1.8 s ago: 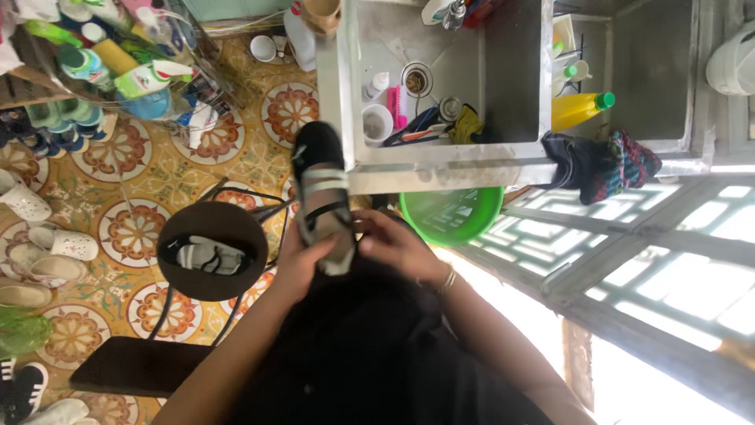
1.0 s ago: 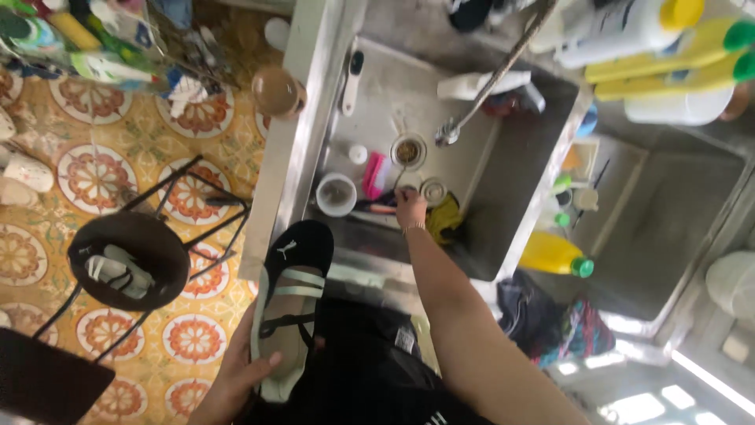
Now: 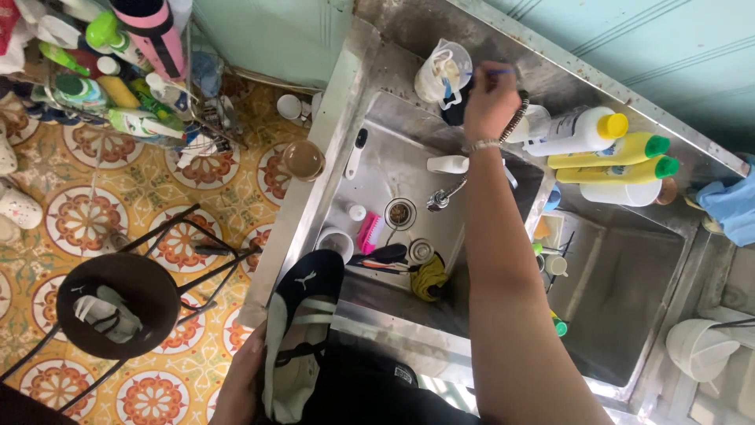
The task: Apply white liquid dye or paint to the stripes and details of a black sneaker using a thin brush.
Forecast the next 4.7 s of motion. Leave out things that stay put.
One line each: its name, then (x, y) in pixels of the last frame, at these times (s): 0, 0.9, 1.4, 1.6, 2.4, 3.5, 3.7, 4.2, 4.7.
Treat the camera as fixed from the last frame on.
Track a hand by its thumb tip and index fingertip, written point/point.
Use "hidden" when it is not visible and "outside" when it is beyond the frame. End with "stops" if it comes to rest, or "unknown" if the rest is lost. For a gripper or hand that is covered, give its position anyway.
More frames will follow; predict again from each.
black sneaker with white stripes: (302, 334) (339, 339) (344, 358) (342, 361) (339, 363) (345, 356) (341, 358) (339, 310) (314, 299)
thin blue paintbrush: (481, 73) (468, 395) (440, 410) (445, 412) (435, 420) outside (441, 421) (480, 327) (486, 73)
left hand: (255, 340)/(281, 315) (282, 359)/(305, 318) (282, 381)/(309, 335) (281, 383)/(308, 338) (281, 387)/(307, 340) (285, 381)/(306, 336) (283, 383)/(306, 336) (292, 330)/(306, 300) (269, 313)/(287, 290)
right hand: (478, 70)/(483, 68) (479, 399)/(503, 406) (442, 408)/(469, 420) (445, 407)/(471, 421) (430, 412)/outside (428, 416)/outside (437, 411)/outside (476, 320)/(495, 337) (490, 61)/(490, 60)

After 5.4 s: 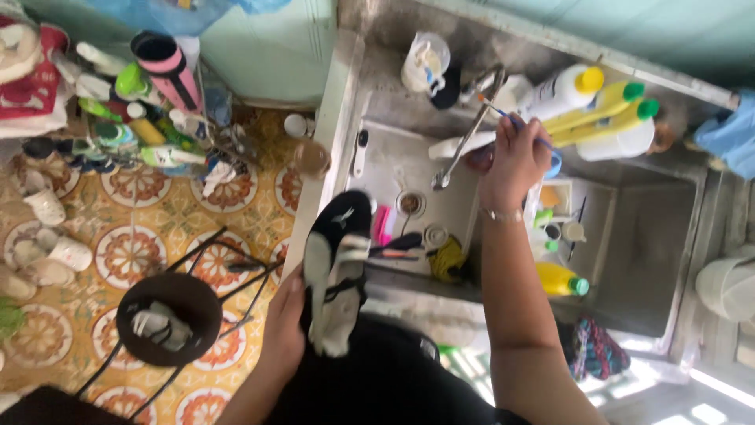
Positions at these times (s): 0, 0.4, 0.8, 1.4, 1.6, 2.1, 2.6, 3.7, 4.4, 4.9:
black sneaker with white stripes: (336, 272) (359, 287) (358, 314) (357, 321) (358, 321) (358, 323) (358, 323) (360, 308) (347, 274) (338, 284)
thin blue paintbrush: (514, 123) (474, 285) (451, 329) (453, 345) (452, 349) (454, 354) (454, 361) (468, 337) (469, 65) (453, 61)
left hand: (294, 281)/(311, 262) (313, 298)/(331, 271) (308, 327)/(330, 294) (305, 336)/(329, 301) (306, 336)/(330, 302) (307, 338)/(329, 302) (306, 340)/(328, 303) (311, 318)/(332, 289) (310, 286)/(330, 271) (298, 298)/(314, 278)
right hand: (537, 122)/(532, 116) (484, 284)/(497, 284) (456, 327)/(475, 331) (455, 340)/(478, 349) (454, 343)/(478, 352) (455, 347)/(480, 359) (454, 357)/(480, 366) (467, 328)/(488, 340) (469, 60)/(471, 58) (455, 59)/(457, 56)

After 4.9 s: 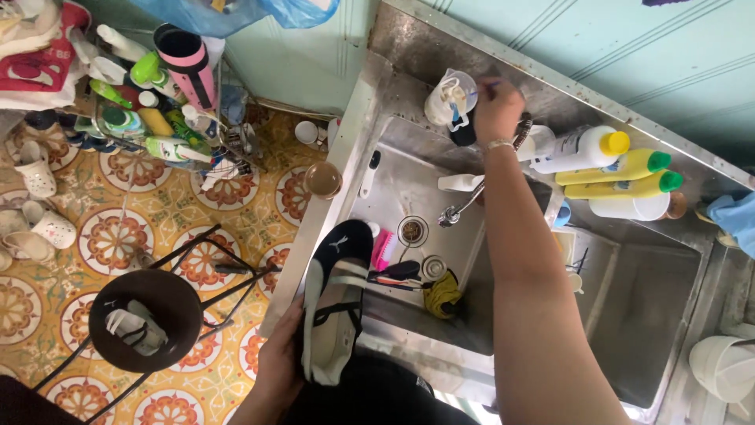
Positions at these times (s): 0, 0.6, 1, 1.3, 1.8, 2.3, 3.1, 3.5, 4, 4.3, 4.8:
black sneaker with white stripes: (335, 301) (346, 301) (347, 328) (354, 351) (351, 355) (352, 356) (353, 357) (352, 360) (353, 356) (354, 360) (352, 348)
thin blue paintbrush: (477, 89) (514, 248) (475, 336) (441, 383) (434, 383) (435, 396) (436, 396) (434, 399) (437, 403) (436, 397) (442, 398)
left hand: (293, 312)/(311, 292) (280, 306)/(328, 284) (273, 339)/(329, 303) (271, 367)/(335, 322) (268, 377)/(330, 325) (270, 378)/(328, 325) (270, 382)/(328, 326) (269, 388)/(327, 327) (272, 384)/(327, 326) (273, 386)/(330, 328) (274, 370)/(324, 321)
right hand: (479, 86)/(482, 84) (533, 251)/(529, 248) (495, 345)/(503, 346) (457, 388)/(475, 390) (448, 386)/(468, 390) (445, 401)/(471, 407) (449, 398)/(472, 406) (445, 400)/(468, 410) (451, 407)/(473, 414) (449, 398)/(471, 408) (454, 398)/(477, 408)

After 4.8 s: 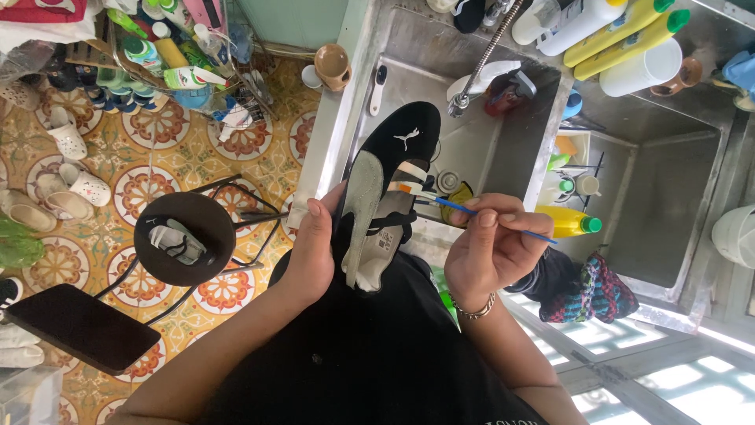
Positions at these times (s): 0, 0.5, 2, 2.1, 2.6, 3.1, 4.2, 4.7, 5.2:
black sneaker with white stripes: (385, 195) (377, 186) (380, 162) (384, 161) (408, 194) (406, 213) (410, 215) (406, 199) (381, 214)
thin blue paintbrush: (477, 215) (509, 162) (552, 73) (550, 106) (515, 201) (509, 215) (521, 232) (533, 198) (520, 66)
left hand: (314, 202)/(355, 183) (336, 223)/(342, 187) (375, 200)/(358, 151) (380, 201)/(362, 148) (398, 243)/(386, 176) (395, 265)/(386, 192) (398, 266)/(390, 194) (392, 244)/(366, 191) (373, 259)/(352, 210)
right hand: (488, 212)/(511, 217) (522, 167)/(539, 170) (564, 76)/(570, 80) (567, 114)/(573, 115) (534, 204)/(554, 208) (524, 217)/(545, 223) (531, 230)/(557, 241) (551, 204)/(571, 210) (533, 61)/(539, 68)

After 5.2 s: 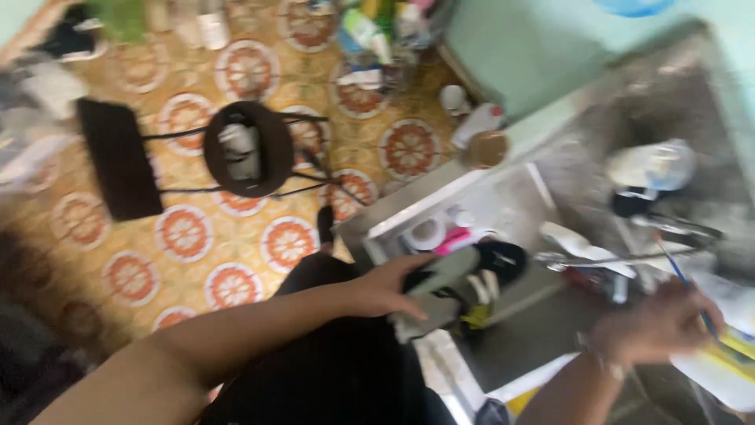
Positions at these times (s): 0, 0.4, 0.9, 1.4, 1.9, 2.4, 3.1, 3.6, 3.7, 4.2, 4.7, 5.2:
black sneaker with white stripes: (458, 287) (420, 262) (423, 268) (454, 279) (466, 318) (460, 330) (461, 331) (459, 325) (459, 325) (445, 285) (387, 248) (390, 245)
thin blue paintbrush: (684, 283) (678, 178) (690, 195) (618, 362) outside outside outside outside outside (627, 376) (661, 187) (699, 238)
left hand: (421, 318)/(434, 258) (394, 299)/(402, 239) (395, 300)/(404, 241) (416, 311)/(439, 244) (415, 349)/(457, 279) (406, 362)/(453, 291) (407, 364)/(456, 294) (407, 360)/(452, 289) (405, 360)/(452, 290) (406, 324)/(435, 258) (362, 288)/(374, 223) (368, 284)/(375, 220)
right hand: (701, 292)/(701, 301) (689, 179)/(699, 182) (706, 200)/(715, 207) (633, 386)/(633, 390) outside outside outside outside outside (639, 393)/(649, 407) (671, 185)/(680, 188) (711, 243)/(714, 255)

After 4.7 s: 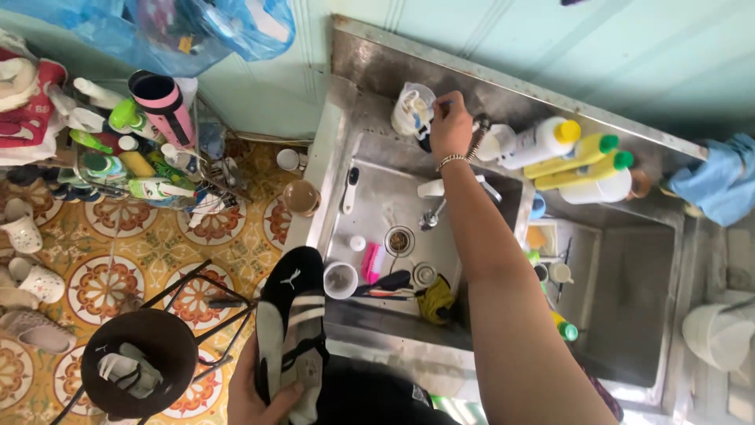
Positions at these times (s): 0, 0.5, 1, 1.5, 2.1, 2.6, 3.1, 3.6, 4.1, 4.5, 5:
black sneaker with white stripes: (291, 333) (290, 330) (330, 331) (350, 360) (345, 370) (344, 369) (341, 366) (345, 357) (345, 320) (320, 326) (298, 325)
thin blue paintbrush: (432, 110) (473, 126) (509, 281) (454, 393) (441, 400) (445, 408) (451, 411) (443, 395) (481, 310) (441, 115) (442, 108)
left hand: (297, 385)/(264, 326) (295, 380)/(263, 323) (322, 392)/(306, 316) outside/(324, 342) outside/(319, 351) outside/(314, 350) outside/(313, 346) outside/(317, 338) (341, 377)/(324, 306) (320, 377)/(290, 315) (301, 380)/(270, 317)
right hand: (435, 104)/(440, 102) (481, 123)/(491, 129) (527, 290)/(532, 292) (478, 398)/(493, 401) (467, 405)/(485, 407) (462, 411)/(483, 416) (471, 412)/(492, 418) (458, 397)/(481, 403) (490, 309)/(505, 314) (449, 110)/(455, 109) (446, 106)/(450, 103)

